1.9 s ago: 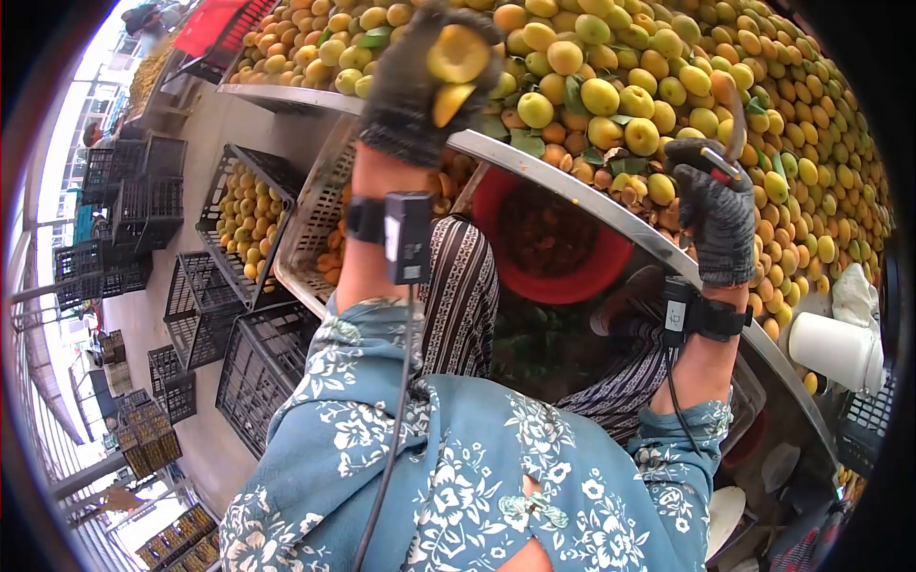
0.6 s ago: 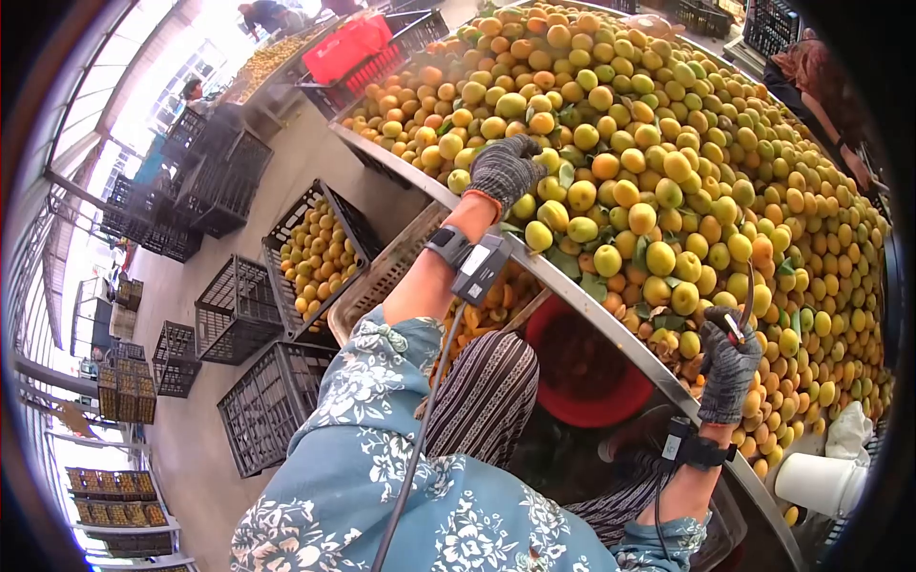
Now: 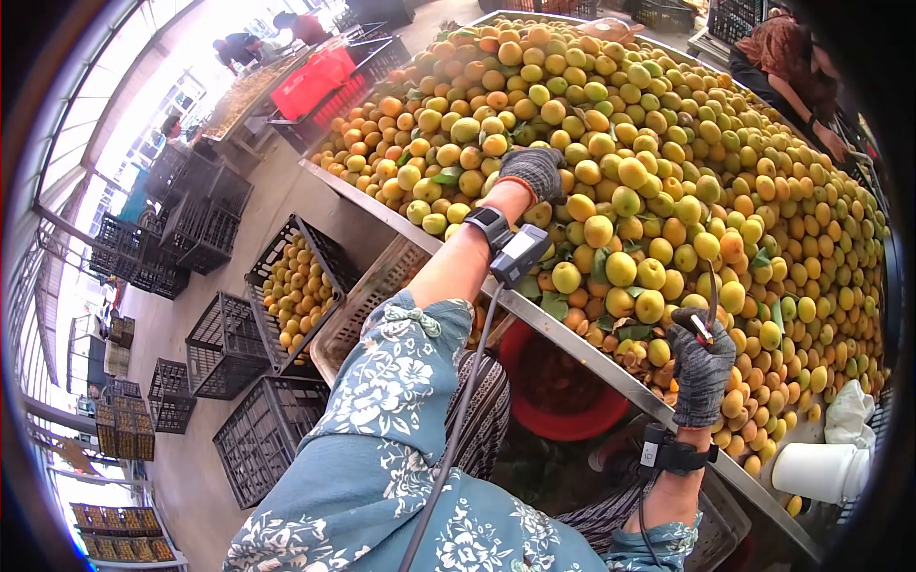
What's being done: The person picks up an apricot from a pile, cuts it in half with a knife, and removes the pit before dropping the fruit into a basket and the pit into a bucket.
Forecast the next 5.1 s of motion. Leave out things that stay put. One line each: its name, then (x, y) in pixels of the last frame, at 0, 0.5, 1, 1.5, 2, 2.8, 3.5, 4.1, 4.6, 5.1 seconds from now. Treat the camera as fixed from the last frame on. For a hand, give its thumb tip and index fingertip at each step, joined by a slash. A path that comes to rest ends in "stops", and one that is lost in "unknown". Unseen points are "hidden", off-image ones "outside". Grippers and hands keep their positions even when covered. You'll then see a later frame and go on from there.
curved knife with red handle: (706, 327) (706, 323) (668, 319) (659, 321) (661, 312) (663, 310) (674, 309) (660, 314) (656, 309) (700, 318)
orange-yellow apricot: (561, 180) (587, 178) (632, 259) (638, 262) (647, 285) (657, 288) (667, 294) (658, 295) (655, 292) (665, 322)
left hand: (560, 190)/(558, 168) (588, 198)/(579, 151) (645, 291)/(638, 235) (652, 286)/(655, 246) (658, 308)/(660, 274) (665, 285)/(669, 266) (667, 292)/(675, 285) (656, 277)/(668, 271) (648, 275)/(663, 279) (671, 297)/(679, 312)
right hand: (672, 329)/(680, 314) (675, 324)/(677, 315) (660, 327)/(653, 322) (654, 328)/(653, 319) (651, 327)/(656, 310) (652, 324)/(657, 316) (661, 325)/(666, 316) (652, 323)/(660, 317) (650, 318)/(644, 311) (662, 340)/(688, 292)

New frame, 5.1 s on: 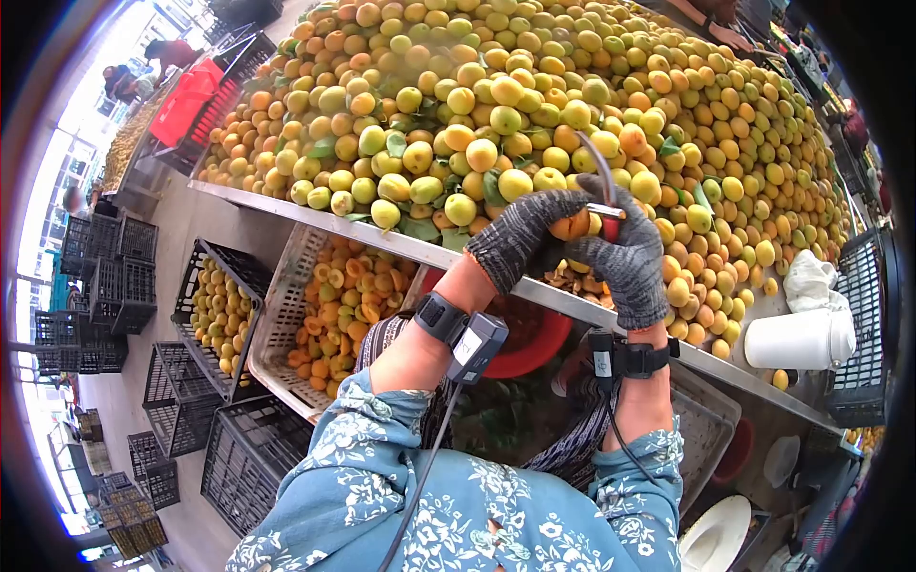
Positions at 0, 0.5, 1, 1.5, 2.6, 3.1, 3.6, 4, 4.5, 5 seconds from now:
curved knife with red handle: (608, 207) (654, 220) (648, 212) (706, 217) (697, 211) (685, 201) (682, 210) (703, 220) (591, 208) (542, 255)
orange-yellow apricot: (571, 222) (588, 209) (574, 222) (599, 246) (603, 265) (596, 266) (593, 256) (587, 235) (562, 216) (461, 195)
left hand: (569, 194)/(584, 208) (548, 187)/(585, 192) (562, 244)/(580, 219) (612, 277)/(615, 229) (610, 302)/(616, 252) (602, 301)/(612, 253) (606, 283)/(606, 240) (599, 264)/(595, 221) (586, 236)/(570, 204) (478, 227)/(473, 179)
right hand: (572, 240)/(588, 185) (636, 227)/(624, 194) (610, 222)/(614, 194) (690, 198)/(673, 189) (671, 191)/(658, 187) (654, 183)/(648, 197) (667, 186)/(654, 200) (699, 190)/(687, 200) (564, 220)/(581, 210) (520, 278)/(527, 266)

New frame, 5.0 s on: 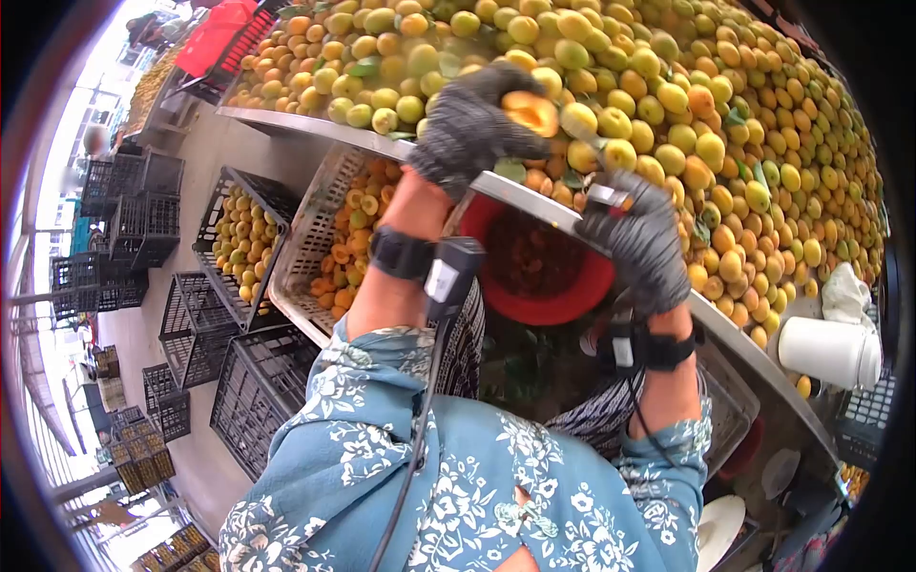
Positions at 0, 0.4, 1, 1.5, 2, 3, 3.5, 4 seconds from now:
curved knife with red handle: (611, 193) (660, 181) (685, 176) (657, 158) (643, 159) (645, 151) (639, 148) (635, 157)
orange-yellow apricot: (528, 114) (342, 168) hidden hidden hidden hidden hidden hidden
yellow-green apricot: hidden hidden (546, 77) (594, 90) (612, 105) (625, 125) (628, 117) (625, 125)
left hand: (544, 151)/(543, 100) (367, 168)/(344, 127) (573, 97)/(538, 64) (605, 109)/(605, 72) (607, 100)/(627, 88) (628, 140)/(638, 111) (615, 118)/(631, 113) (621, 109)/(629, 108)
right hand: (585, 214)/(593, 202) (622, 186)/(630, 175) (652, 172)/(658, 165) (653, 158)/(639, 162) (631, 164)/(629, 159) (629, 160)/(630, 148) (626, 151)/(626, 142) (618, 164)/(625, 151)

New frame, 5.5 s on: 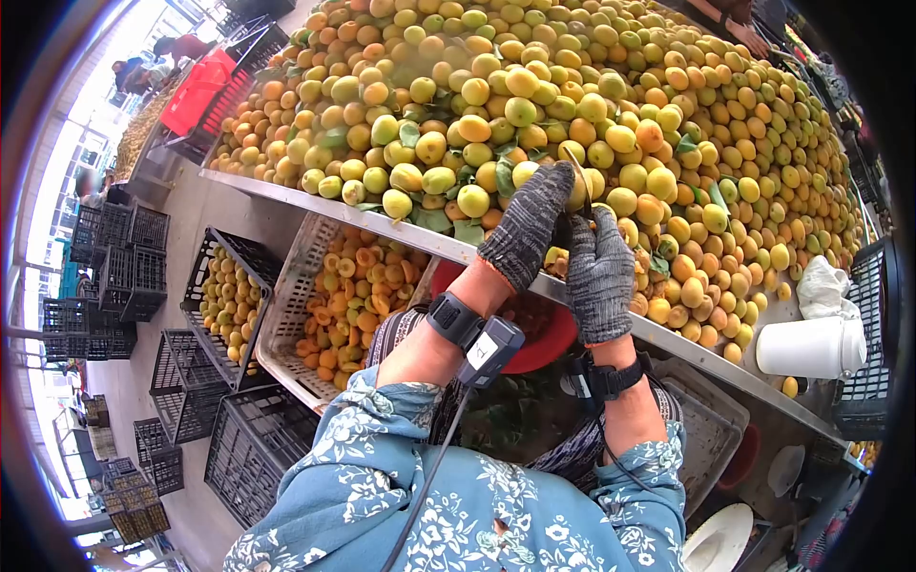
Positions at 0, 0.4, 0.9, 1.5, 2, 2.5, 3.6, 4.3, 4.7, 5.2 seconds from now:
curved knife with red handle: (588, 209) (573, 212) (588, 214) (569, 213) (585, 212) (582, 212) (576, 214) (583, 212) (583, 217) (574, 223)
yellow-green apricot: (575, 187) (563, 186) (576, 194) (560, 194) (573, 190) (567, 184) (564, 191) (564, 183) (565, 186) (554, 196)
left hand: (559, 182)/(572, 170) (556, 178)/(563, 155) (566, 173)/(585, 178) (555, 175)/(567, 162) (559, 175)/(574, 168) (552, 177)/(570, 170) (572, 225)/(571, 174) (565, 185)/(579, 166) (568, 190)/(587, 163) (571, 222)/(576, 179)
right hand: (574, 222)/(579, 210) (563, 224)/(572, 213) (569, 229)/(570, 215) (554, 221)/(560, 205) (567, 235)/(569, 213) (567, 221)/(568, 211) (557, 226)/(559, 212) (566, 232)/(571, 210) (566, 227)/(569, 208) (556, 231)/(567, 213)

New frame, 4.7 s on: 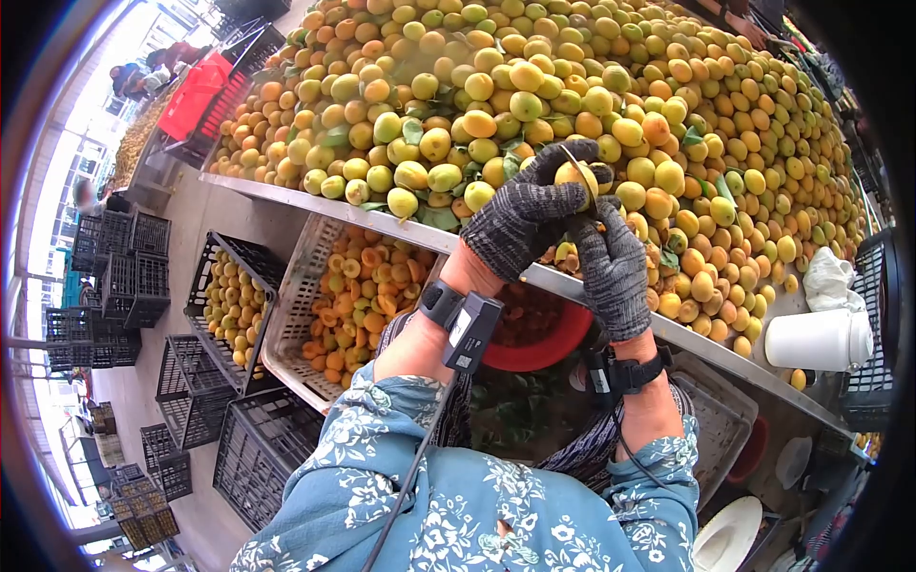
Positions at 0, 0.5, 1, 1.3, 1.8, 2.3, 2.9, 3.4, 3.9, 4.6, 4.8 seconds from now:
curved knife with red handle: (595, 213) (586, 219) (599, 209) (579, 208) (550, 197) (569, 197) (583, 204) (574, 201) (569, 189) (584, 227) (587, 227)
yellow-green apricot: (577, 182) (566, 191) (581, 178) (561, 177) (546, 182) (558, 178) (570, 189) (563, 189) (558, 184) (565, 211) (567, 213)
left hand: (581, 185)/(598, 157) (584, 219)/(588, 174) (577, 176)/(593, 165) (567, 172)/(578, 153) (543, 180)/(549, 160) (567, 176)/(565, 171) (564, 196)/(579, 181) (566, 171)/(578, 171) (579, 177)/(550, 180) (574, 245)/(587, 208) (576, 231)/(580, 208)
right hand: (578, 224)/(581, 203) (568, 227)/(578, 209) (577, 219)/(585, 190) (566, 219)/(574, 198) (543, 220)/(554, 200) (554, 211)/(549, 195) (569, 223)/(577, 209) (570, 218)/(580, 209) (579, 225)/(580, 217) (572, 268)/(562, 253) (576, 270)/(562, 256)

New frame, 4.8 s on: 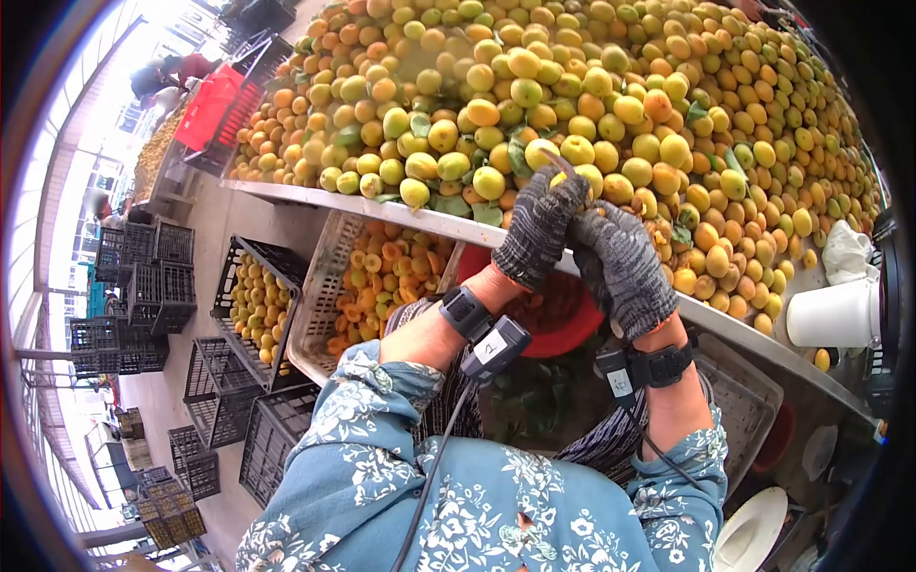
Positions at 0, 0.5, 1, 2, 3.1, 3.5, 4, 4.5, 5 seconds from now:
curved knife with red handle: (590, 200) (653, 165) (635, 168) (638, 181) (634, 168) (654, 168) (679, 171) (606, 206) (651, 230)
yellow-green apricot: (570, 189) (548, 160) (601, 178) (611, 183) (612, 174) (610, 190) (581, 152) (572, 187) (559, 212)
left hand: (579, 205)/(582, 183) (532, 132)/(552, 142) (587, 163)/(621, 167) (604, 198)/(610, 173) (617, 206)/(615, 188) (622, 206)/(615, 178) (549, 136)/(586, 147) (568, 162)/(577, 152) (504, 166)/(540, 161)
right hand: (583, 244)/(567, 231) (621, 175)/(625, 166) (609, 177)/(605, 161) (629, 183)/(631, 158) (617, 172)/(622, 161) (625, 170)/(630, 162) (640, 173)/(641, 155) (574, 209)/(579, 179) (622, 240)/(609, 223)

